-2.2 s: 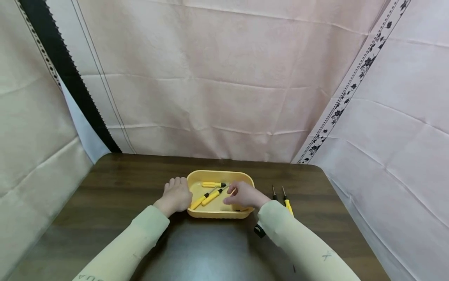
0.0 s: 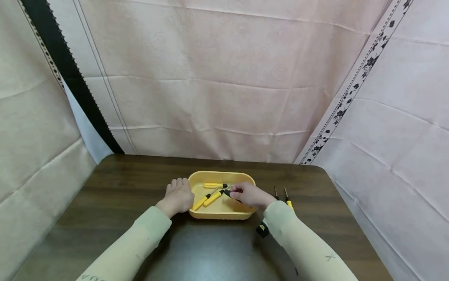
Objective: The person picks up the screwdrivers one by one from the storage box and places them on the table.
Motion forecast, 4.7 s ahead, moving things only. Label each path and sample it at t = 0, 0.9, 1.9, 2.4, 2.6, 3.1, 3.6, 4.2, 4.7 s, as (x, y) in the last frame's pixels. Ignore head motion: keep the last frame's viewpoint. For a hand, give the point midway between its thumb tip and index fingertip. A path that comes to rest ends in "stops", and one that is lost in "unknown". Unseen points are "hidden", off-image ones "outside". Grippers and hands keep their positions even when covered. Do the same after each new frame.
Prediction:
black screwdriver: (232, 196) (281, 194) (306, 237) (305, 238) (306, 238) (305, 239) (302, 236) stops
right hand: (229, 196) (279, 186) (303, 229) (303, 230) (303, 230) (304, 230) (299, 210) (247, 183) (224, 190)

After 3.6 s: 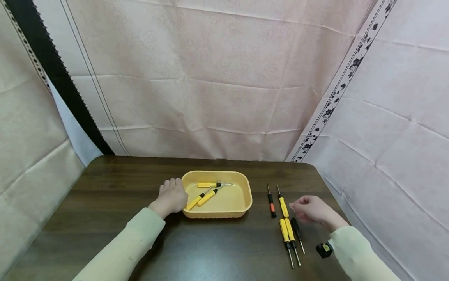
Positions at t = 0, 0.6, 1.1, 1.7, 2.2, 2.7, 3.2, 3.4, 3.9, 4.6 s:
yellow-handled screwdriver: (210, 194) (210, 194) (210, 194) (209, 196) (217, 198) (219, 199) (221, 194) (227, 188) (245, 176) (281, 182)
right hand: (291, 206) (241, 181) (218, 189) (214, 193) (217, 199) (219, 200) (221, 193) (224, 185) (241, 172) (278, 178)

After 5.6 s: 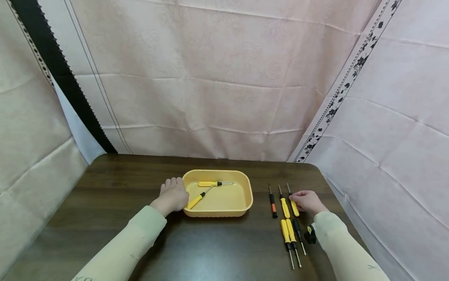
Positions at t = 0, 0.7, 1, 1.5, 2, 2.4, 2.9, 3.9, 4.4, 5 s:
yellow-handled screwdriver: (199, 197) (199, 197) (199, 197) (199, 197) (199, 197) (199, 197) (199, 197) (198, 198) (204, 202) (210, 198)
right hand: (290, 199) (288, 201) (288, 201) (289, 201) (284, 188) (256, 180) (234, 185) (197, 198) (204, 202) (210, 200)

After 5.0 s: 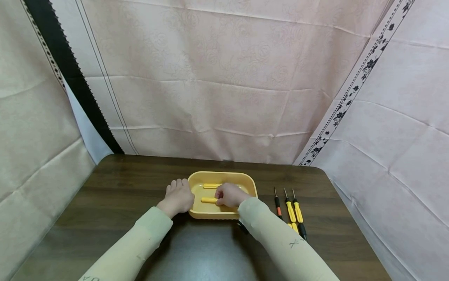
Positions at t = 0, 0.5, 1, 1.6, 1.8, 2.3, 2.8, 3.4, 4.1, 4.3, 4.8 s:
yellow-handled screwdriver: (215, 201) (216, 195) (257, 170) (293, 193) (293, 202) (285, 220) (310, 225) (317, 243) (316, 244) (314, 241) (314, 241)
right hand: (215, 202) (216, 195) (255, 169) (290, 192) (291, 201) (283, 218) (308, 223) (315, 241) (315, 239) (314, 227) (298, 197)

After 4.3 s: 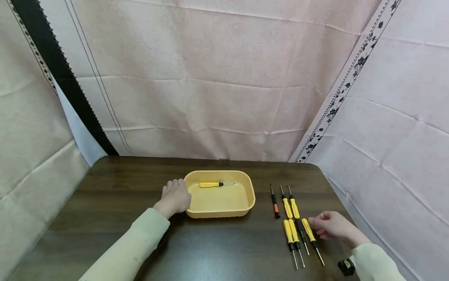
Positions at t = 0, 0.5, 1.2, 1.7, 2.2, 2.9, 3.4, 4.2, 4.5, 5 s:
yellow-handled screwdriver: (215, 184) (215, 184) (215, 184) (215, 184) (215, 184) (213, 190) (212, 191) (241, 173) (272, 179) (316, 216)
right hand: (311, 222) (294, 193) (254, 180) (230, 179) (214, 182) (213, 191) (211, 193) (240, 177) (270, 182) (312, 215)

